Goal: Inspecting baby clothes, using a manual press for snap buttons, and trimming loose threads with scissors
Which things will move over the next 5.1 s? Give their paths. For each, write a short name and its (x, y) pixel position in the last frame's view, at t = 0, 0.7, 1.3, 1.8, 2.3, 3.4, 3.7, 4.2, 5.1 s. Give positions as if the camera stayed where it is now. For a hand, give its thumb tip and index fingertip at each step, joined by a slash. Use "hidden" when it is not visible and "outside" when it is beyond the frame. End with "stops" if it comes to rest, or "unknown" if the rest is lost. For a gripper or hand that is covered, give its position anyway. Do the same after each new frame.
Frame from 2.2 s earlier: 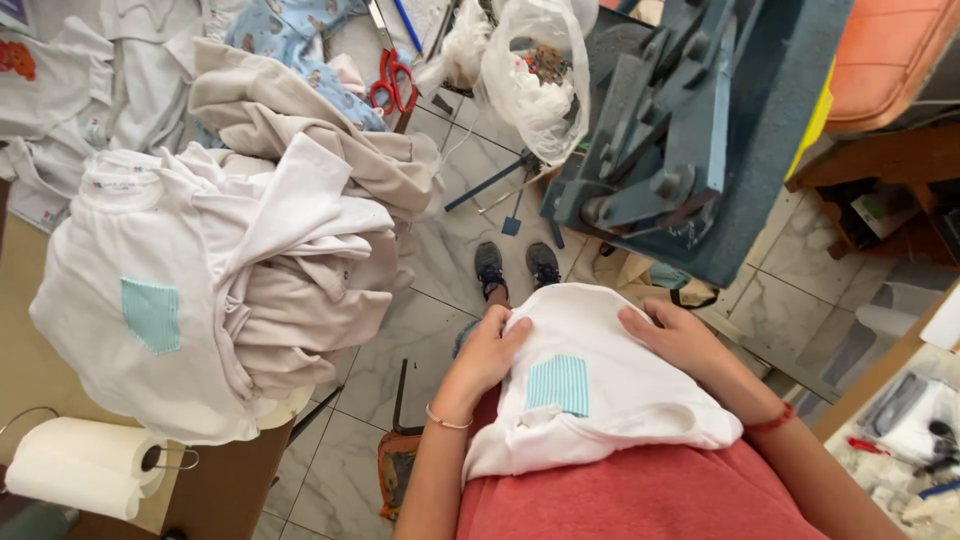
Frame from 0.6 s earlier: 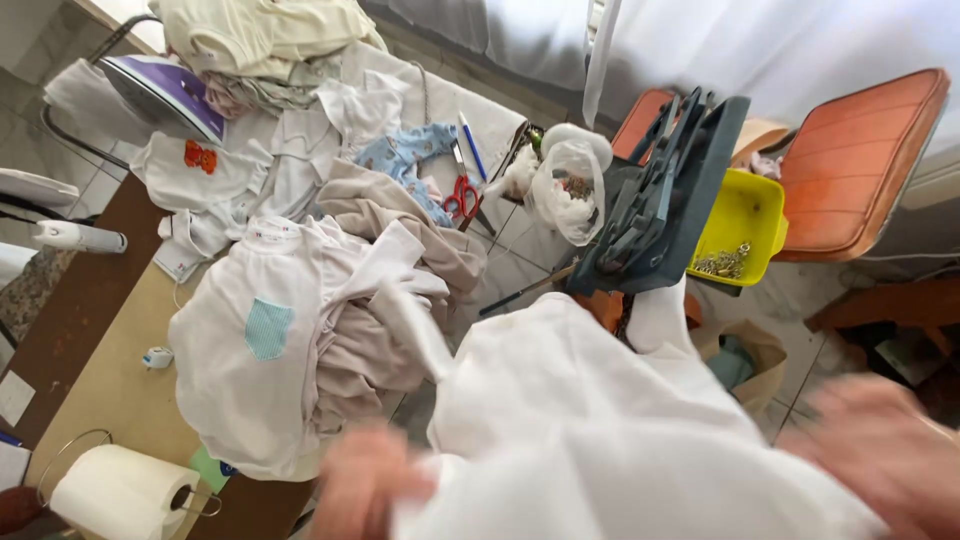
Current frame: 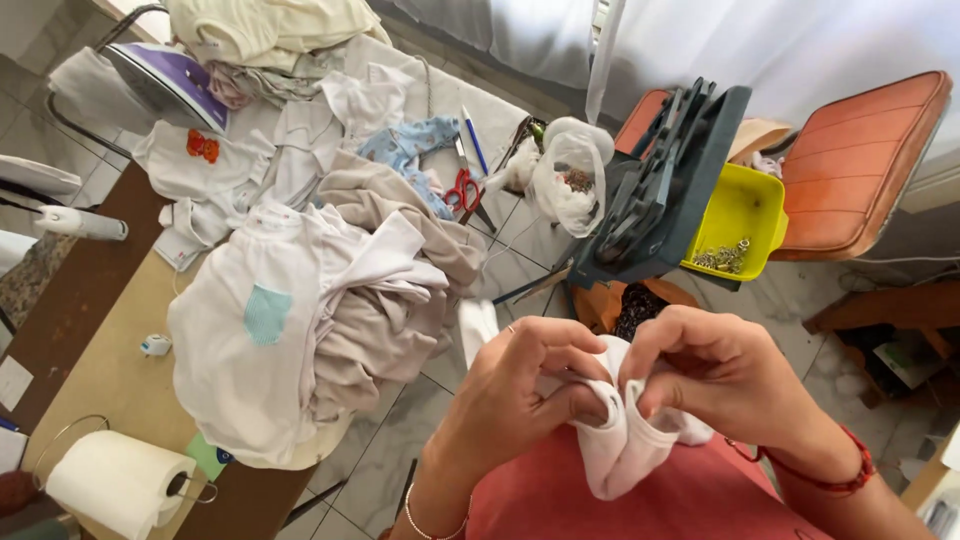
white baby bodysuit with striped pocket: (622, 420) (576, 364) (588, 360) (606, 387) (603, 388) (618, 368) (622, 371) (623, 362) (633, 353)
left hand: (607, 394)/(587, 348) (548, 346)/(557, 348) (532, 361)/(531, 362) (558, 409)/(553, 399) (562, 434)/(564, 416) (629, 383)/(631, 379) (625, 378)/(625, 373) (637, 363)/(633, 361) (665, 381)/(648, 362)
right hand: (632, 392)/(637, 376) (617, 396)/(594, 354) (691, 353)/(690, 357) (701, 393)/(683, 381) (697, 380)/(691, 369) (663, 374)/(661, 365) (659, 372)/(658, 365) (660, 369)/(669, 369) (667, 377)/(658, 376)

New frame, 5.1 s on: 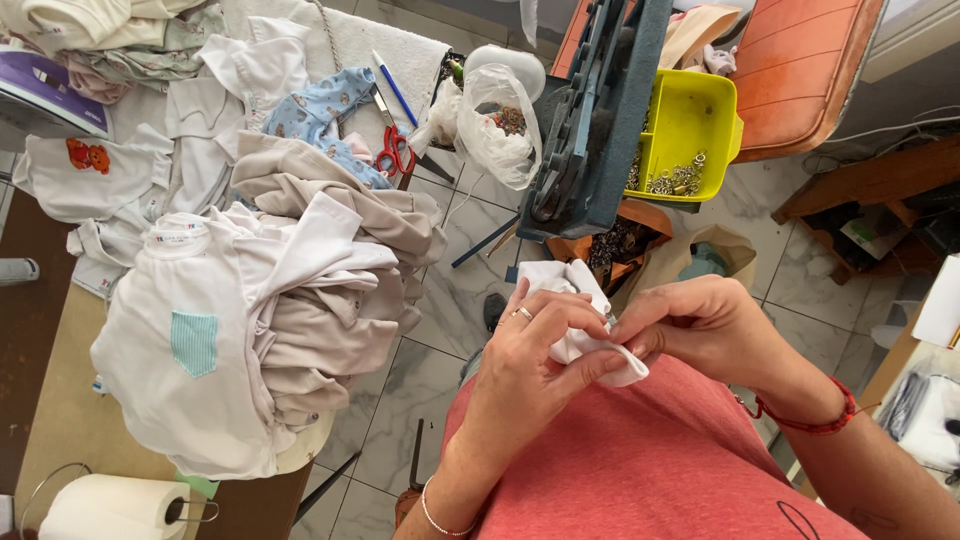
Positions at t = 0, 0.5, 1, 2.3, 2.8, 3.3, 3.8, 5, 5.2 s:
white baby bodysuit with striped pocket: (585, 322) (551, 297) (533, 270) (518, 243) (498, 223) (554, 278) (502, 264) (494, 283) (502, 281)
left hand: (619, 354)/(599, 334) (596, 328)/(584, 316) (528, 245)/(526, 245) (516, 221)/(520, 223) (523, 248)/(523, 243) (563, 257)/(562, 254) (566, 285)/(562, 282) (558, 277)/(559, 274) (558, 274)/(563, 270)
right hand: (626, 339)/(616, 340) (599, 317)/(591, 313) (572, 243)/(568, 232) (584, 228)/(582, 203) (558, 244)/(562, 212) (583, 249)/(591, 240) (636, 104)/(644, 103) (662, 156)/(659, 146) (667, 176)/(673, 168)

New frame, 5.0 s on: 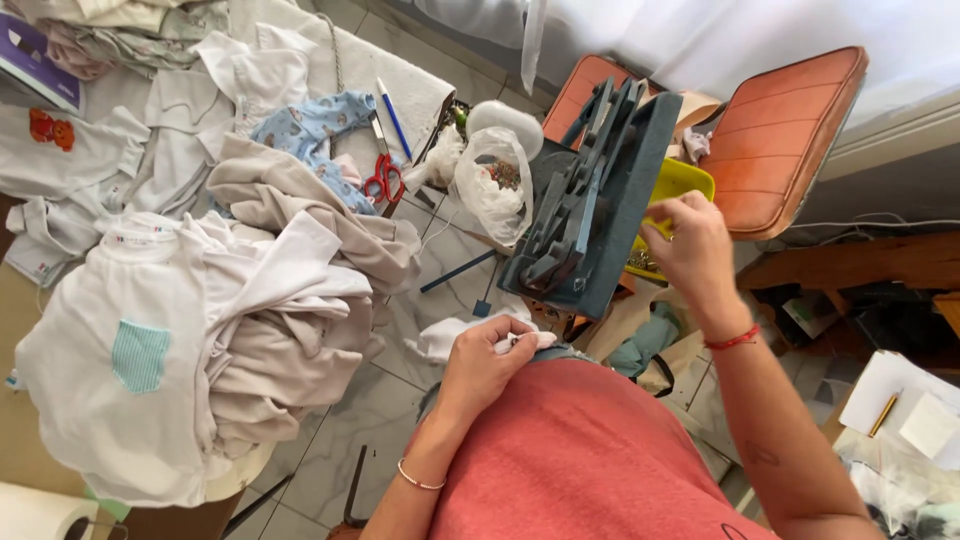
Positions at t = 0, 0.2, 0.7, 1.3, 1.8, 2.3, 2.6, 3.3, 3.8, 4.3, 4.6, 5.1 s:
white baby bodysuit with striped pocket: (473, 333) (481, 333) (442, 332) (429, 350) (508, 306) (495, 294) (461, 258) (481, 297) (461, 334) (463, 376) (458, 367) (475, 368)
left hand: (537, 337)/(538, 333) (538, 334)/(542, 330) (527, 329)/(529, 326) (514, 331)/(518, 329) (505, 287)/(508, 286) (497, 280)/(501, 281) (494, 277)/(498, 280) (493, 284)/(498, 282) (508, 353)/(508, 347) (508, 370)/(513, 369) (502, 365)/(504, 362) (508, 363)/(511, 358)
right hand: (643, 230)/(642, 221) (644, 246)/(651, 241) (582, 261)/(575, 250) (540, 286)/(524, 268) (521, 296)/(514, 287) (526, 297)/(522, 278) (542, 293)/(534, 270) (569, 289)/(546, 268) (632, 269)/(637, 271) (609, 236)/(620, 227) (612, 239)/(627, 234) (547, 276)/(548, 264)

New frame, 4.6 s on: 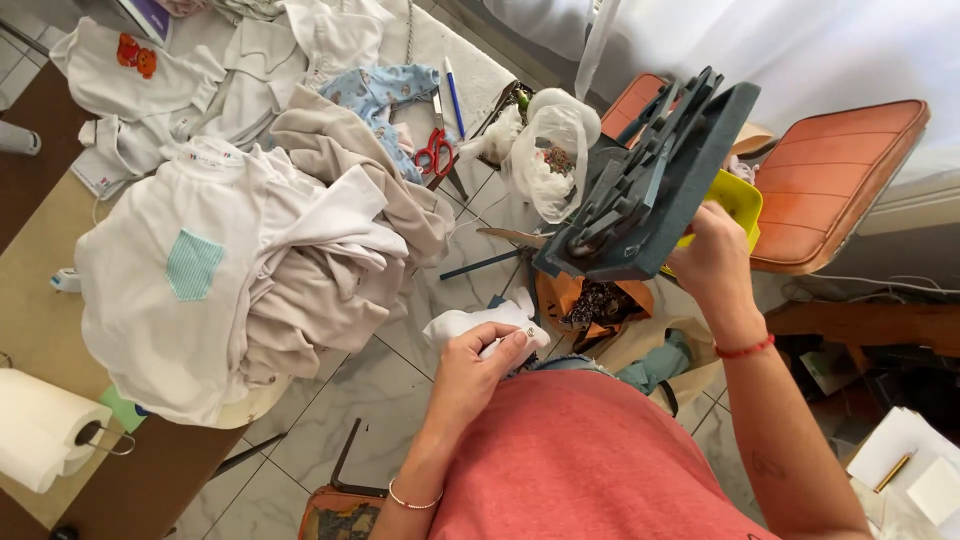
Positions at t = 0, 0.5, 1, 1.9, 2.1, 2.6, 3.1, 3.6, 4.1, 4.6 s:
white baby bodysuit with striped pocket: (483, 326) (500, 329) (507, 321) (484, 322) (473, 326) (454, 346) (164, 297) (207, 260) (211, 254) (239, 269)
left hand: (527, 330)/(528, 330) (533, 327)/(535, 326) (534, 323)/(537, 323) (526, 316)/(531, 315) (519, 318)/(522, 315) (484, 358)/(490, 355) outside (156, 283)/(135, 261) (127, 297)/(135, 300) (183, 356)/(201, 369)
right hand: (647, 236)/(664, 232) (579, 259)/(583, 247) (699, 247)/(705, 244) (556, 253)/(564, 250) (548, 261)/(552, 257) (511, 366)/(497, 326) (211, 189)/(213, 184) (257, 206)/(255, 193) (263, 180)/(269, 161) (309, 235)/(315, 240)

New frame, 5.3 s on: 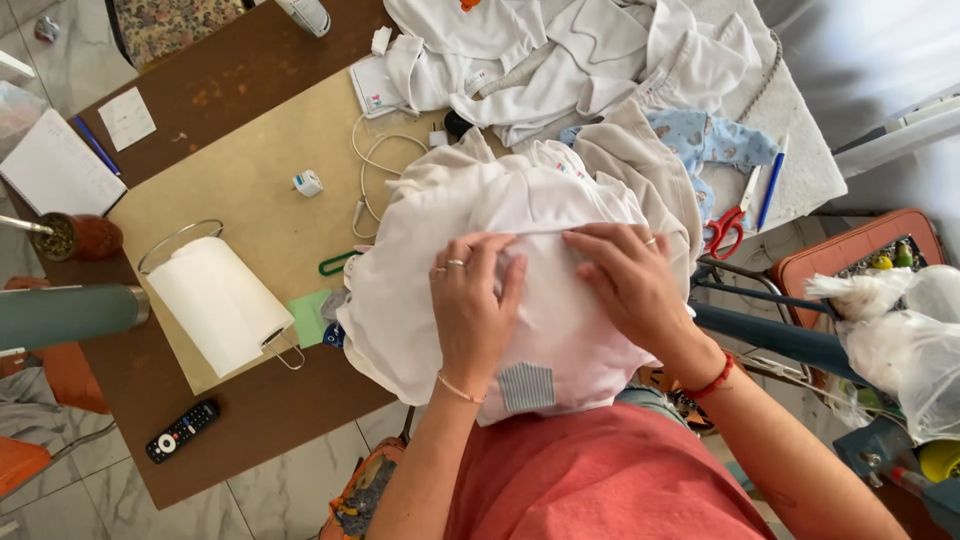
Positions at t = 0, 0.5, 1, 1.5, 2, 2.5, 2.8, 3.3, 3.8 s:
white baby bodysuit with striped pocket: (555, 300) (551, 291) (556, 285) (558, 284) (550, 289) (554, 288) (556, 289) (575, 297) (577, 287)
left hand: (524, 256)/(508, 230) (516, 186)/(494, 196) (505, 183)/(487, 186) (528, 239)/(517, 221) (524, 212)/(479, 173) (513, 213)/(516, 209) (517, 215)/(519, 212) (516, 227)/(525, 223) (518, 223)/(529, 218)
right hand: (576, 264)/(568, 233) (565, 184)/(570, 177) (570, 170)/(558, 173) (574, 223)/(570, 217) (549, 213)/(560, 186) (554, 208)/(551, 209) (557, 209)/(554, 207) (744, 206)/(743, 197) (755, 210)/(777, 195)

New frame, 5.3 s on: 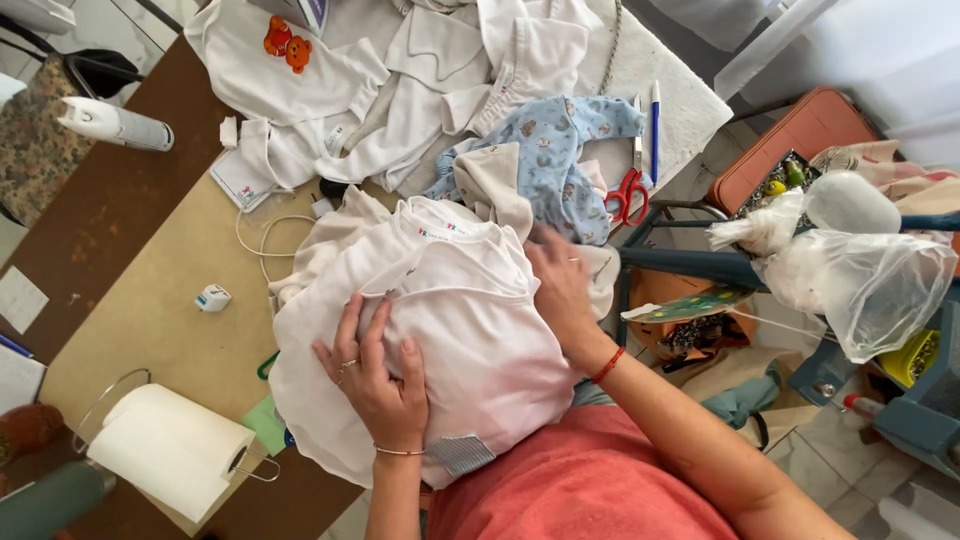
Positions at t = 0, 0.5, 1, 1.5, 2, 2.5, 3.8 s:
white baby bodysuit with striped pocket: (473, 357) (434, 379) (448, 374) (444, 376) (430, 367) (366, 398) (361, 418)
beige baby garment: (518, 202) (512, 274) (512, 195) (457, 224) (451, 197) stops
light blue printed baby garment: (555, 158) (555, 158) (572, 137) (462, 165) (465, 123) stops
small orange pencil: hidden hidden hidden hidden (572, 234) (500, 309) (360, 345)
left hand: (403, 339)/(389, 308) (360, 367)/(348, 331) (352, 366)/(339, 330) (346, 366)/(332, 331) (346, 369)/(322, 342) (407, 396)/(384, 353) (312, 352)/(306, 352)
right hand: (523, 284)/(521, 246) (479, 350)/(460, 322) (526, 244)/(539, 203) (474, 241)/(480, 207) (584, 237)/(581, 234) (504, 316)/(493, 307) (358, 347)/(357, 344)

